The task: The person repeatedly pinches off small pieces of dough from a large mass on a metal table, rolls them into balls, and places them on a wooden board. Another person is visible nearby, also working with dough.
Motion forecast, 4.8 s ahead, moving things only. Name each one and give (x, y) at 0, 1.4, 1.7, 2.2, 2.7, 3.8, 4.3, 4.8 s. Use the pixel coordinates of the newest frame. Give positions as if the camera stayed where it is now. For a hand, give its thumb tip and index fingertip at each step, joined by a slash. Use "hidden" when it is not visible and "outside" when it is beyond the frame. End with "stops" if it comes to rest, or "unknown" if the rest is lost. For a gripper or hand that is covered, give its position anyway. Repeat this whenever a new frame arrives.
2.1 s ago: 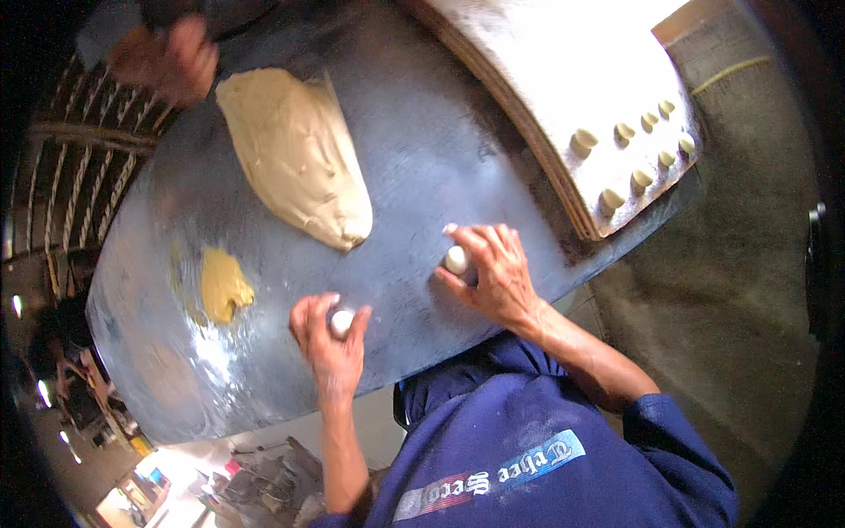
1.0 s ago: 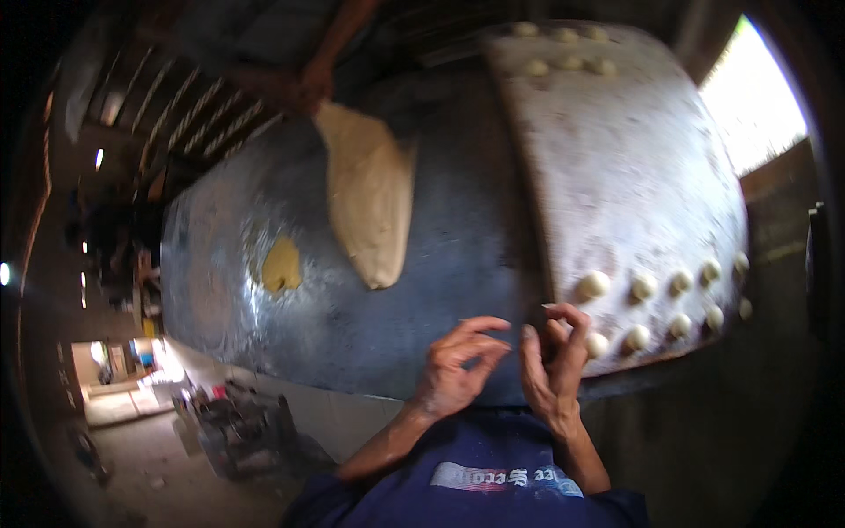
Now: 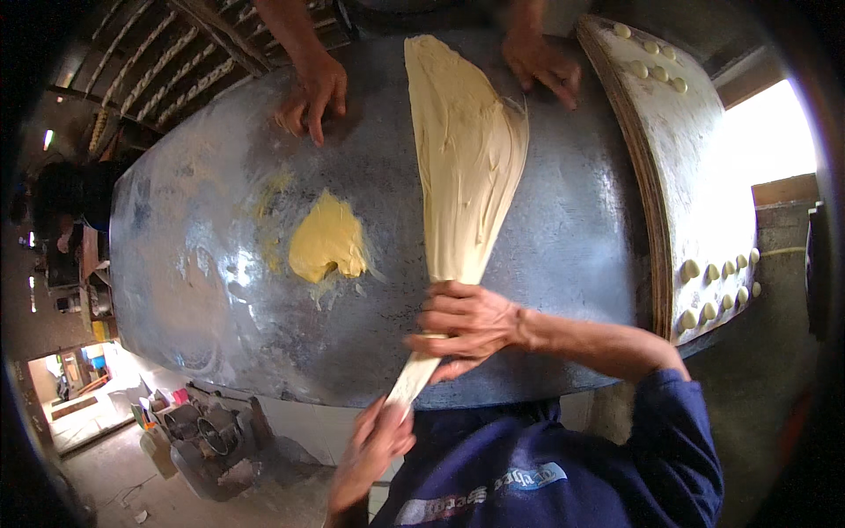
small dough ball: hidden hidden hidden (419, 332) (436, 320) (399, 322) (650, 170) (681, 174)
small dough ball: hidden hidden hidden hidden (550, 307) hidden (692, 268) (689, 214)
left hand: (386, 395)/(393, 403) (466, 344)/(470, 333) (466, 334)/(470, 323) (454, 330)/(458, 326) (394, 280)/(400, 261) (418, 319)/(415, 312) (649, 187)/(652, 154) (615, 305)/(609, 278)
right hand: (435, 342)/(439, 322) (521, 334)/(517, 309) (533, 308)/(530, 281) (554, 294)/(552, 261) (552, 331)/(564, 307) (519, 300)/(528, 265) (673, 237)/(724, 231) (616, 268)/(629, 248)

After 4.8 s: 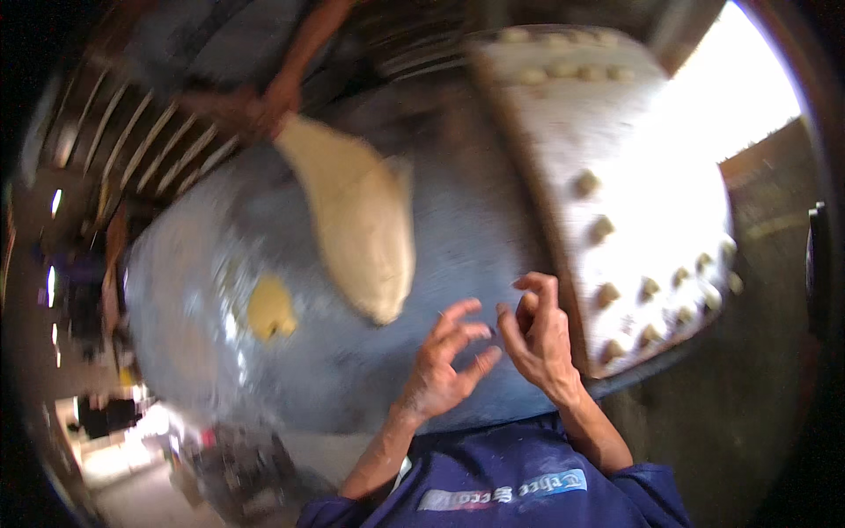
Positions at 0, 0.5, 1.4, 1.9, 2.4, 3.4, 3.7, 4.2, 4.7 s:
large dough mass: (359, 218) (366, 215) (348, 286) (361, 232) stops
small dough ball: hidden hidden (303, 375) (360, 386) (366, 384) (379, 381) (347, 374) (624, 160) (632, 183)
small dough ball: hidden hidden hidden hidden hidden hidden (463, 329) (665, 236) (639, 229)
left hand: (497, 346)/(487, 320) (411, 295)/(440, 299) (300, 407)/(299, 370) (372, 387)/(365, 379) (400, 388)/(395, 374) (381, 378)/(383, 378) (363, 371)/(349, 359) (645, 196)/(631, 174) (466, 379)/(457, 364)
right hand: (505, 306)/(520, 283) (429, 354)/(441, 339) (374, 466)/(366, 437) (470, 376)/(465, 348) (428, 377)/(404, 357) (440, 320)/(425, 290) (443, 335)/(447, 305) (649, 228)/(705, 207) (473, 341)/(483, 317)

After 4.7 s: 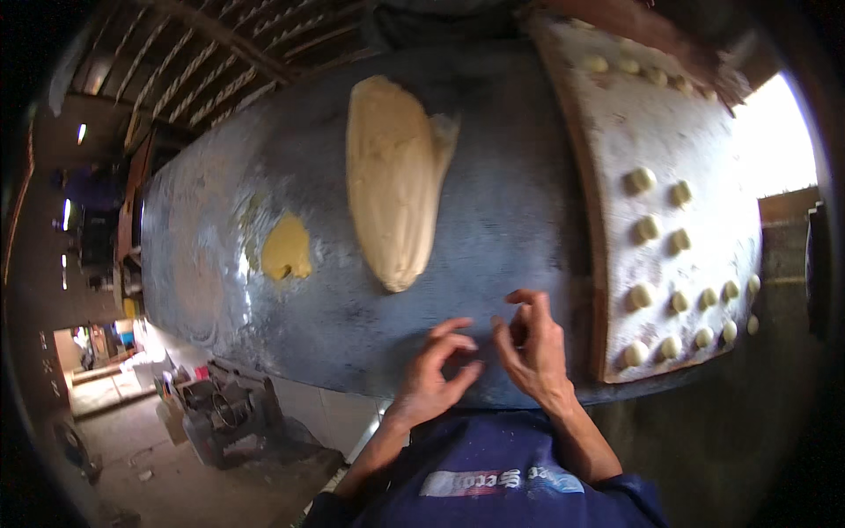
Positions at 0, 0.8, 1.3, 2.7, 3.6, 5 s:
large dough mass: (393, 182) (380, 197) (369, 214) (391, 182) stops
small dough ball: hidden hidden (442, 284) hidden (366, 332) (370, 354)
small dough ball: hidden hidden hidden hidden (479, 288) (503, 363)
left hand: (477, 357)/(471, 340) (348, 367)/(352, 366) (434, 286)/(448, 260) (410, 366)/(411, 364) (363, 326)/(339, 299) (392, 354)/(396, 349)
right hand: (492, 318)/(507, 295) (330, 360)/(324, 346) (361, 408)/(365, 373) (462, 350)/(451, 321) (479, 328)/(480, 322) (470, 343)/(453, 320)

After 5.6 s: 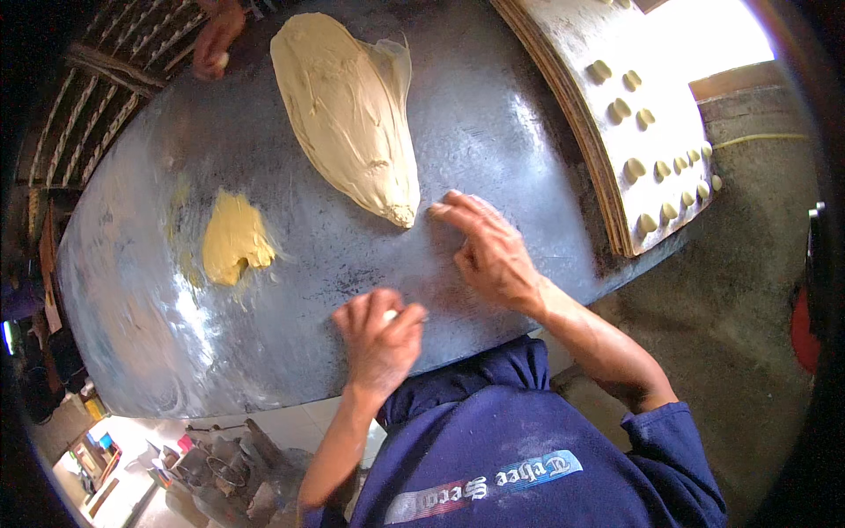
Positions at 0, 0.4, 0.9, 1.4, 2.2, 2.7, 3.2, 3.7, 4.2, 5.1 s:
large dough mass: (350, 116) (350, 116) (350, 116) (350, 116) (333, 128) (359, 164) (349, 129) stops
small dough ball: (391, 317) (366, 293) (650, 73) (655, 87) stops
small dough ball: (482, 267) (455, 256) (580, 177) (667, 120) stops
small dough ball: hidden hidden hidden hidden hidden (288, 324) (366, 327) hidden hidden (380, 323)
left hand: (399, 318)/(404, 319) (385, 273)/(359, 253) (665, 101)/(648, 84) (496, 255)/(485, 240) (347, 366)/(348, 358) (352, 383)/(302, 332) (382, 338)/(373, 332) (410, 300)/(411, 295) (378, 322)/(380, 311) (392, 305)/(397, 301)
right hand: (457, 245)/(441, 203) (486, 256)/(491, 216) (694, 117)/(715, 115) (503, 227)/(510, 199) (343, 359)/(325, 351) (432, 430)/(421, 385) (509, 296)/(496, 268) (452, 280)/(438, 244) (493, 262)/(467, 232) (458, 240)/(436, 209)

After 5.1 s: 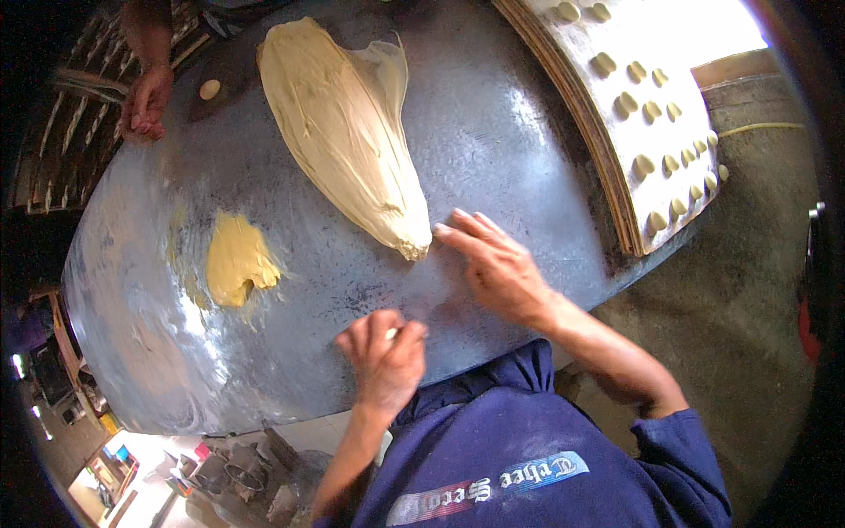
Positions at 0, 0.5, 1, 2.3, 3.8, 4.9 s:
small dough ball: (391, 334) (367, 326) (341, 316) (678, 84) stops
small dough ball: hidden hidden (457, 224) (691, 113) stops
left hand: (402, 315)/(406, 312) (373, 296)/(374, 293) (364, 296)/(332, 275) (343, 287)/(382, 235) (428, 306)/(429, 288) (361, 256)/(356, 244)
right hand: (466, 247)/(441, 218) (459, 198)/(438, 163) (466, 239)/(466, 186) (391, 299)/(403, 274) (476, 278)/(467, 231) (484, 252)/(483, 238)

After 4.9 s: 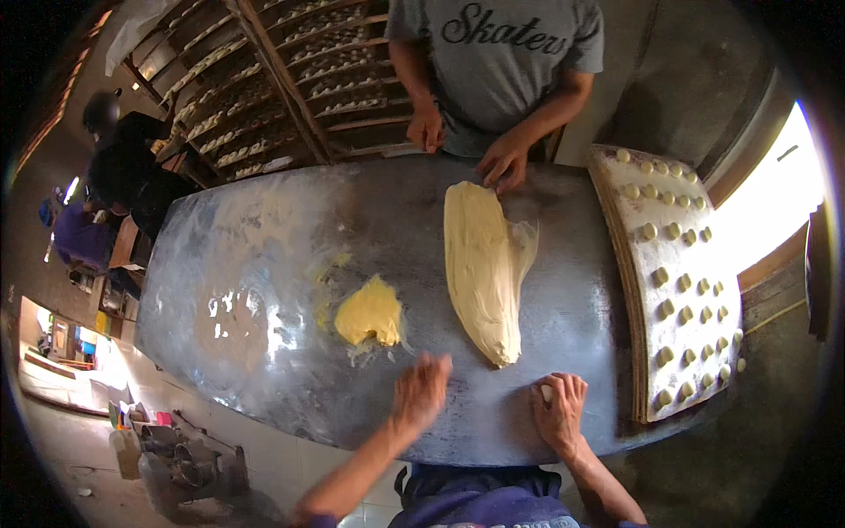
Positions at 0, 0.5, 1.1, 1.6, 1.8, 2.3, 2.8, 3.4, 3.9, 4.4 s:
large dough mass: (483, 271) (483, 271) (483, 271) (483, 271) (483, 271) (483, 271) (483, 271) (483, 271) (459, 205) (450, 210)
small dough ball: hidden hidden hidden hidden hidden (401, 356) (685, 195) (706, 227) stops
small dough ball: (545, 393) hidden hidden hidden hidden hidden (715, 254) stops
left hand: (456, 353)/(458, 343) (448, 362)/(434, 361) (478, 413)/(484, 400) (507, 397)/(510, 381) (487, 379)/(490, 367) (422, 349)/(414, 328) (690, 209)/(691, 192) (634, 310)/(633, 297) (458, 281)/(467, 277) (395, 355)/(398, 370)
right hand: (535, 387)/(538, 376) (491, 384)/(506, 384) (549, 409)/(539, 388) (548, 368)/(546, 346) (541, 359)/(542, 334) (508, 340)/(519, 312) (740, 263)/(753, 259) (651, 326)/(671, 313) (467, 296)/(472, 281) (408, 346)/(406, 329)

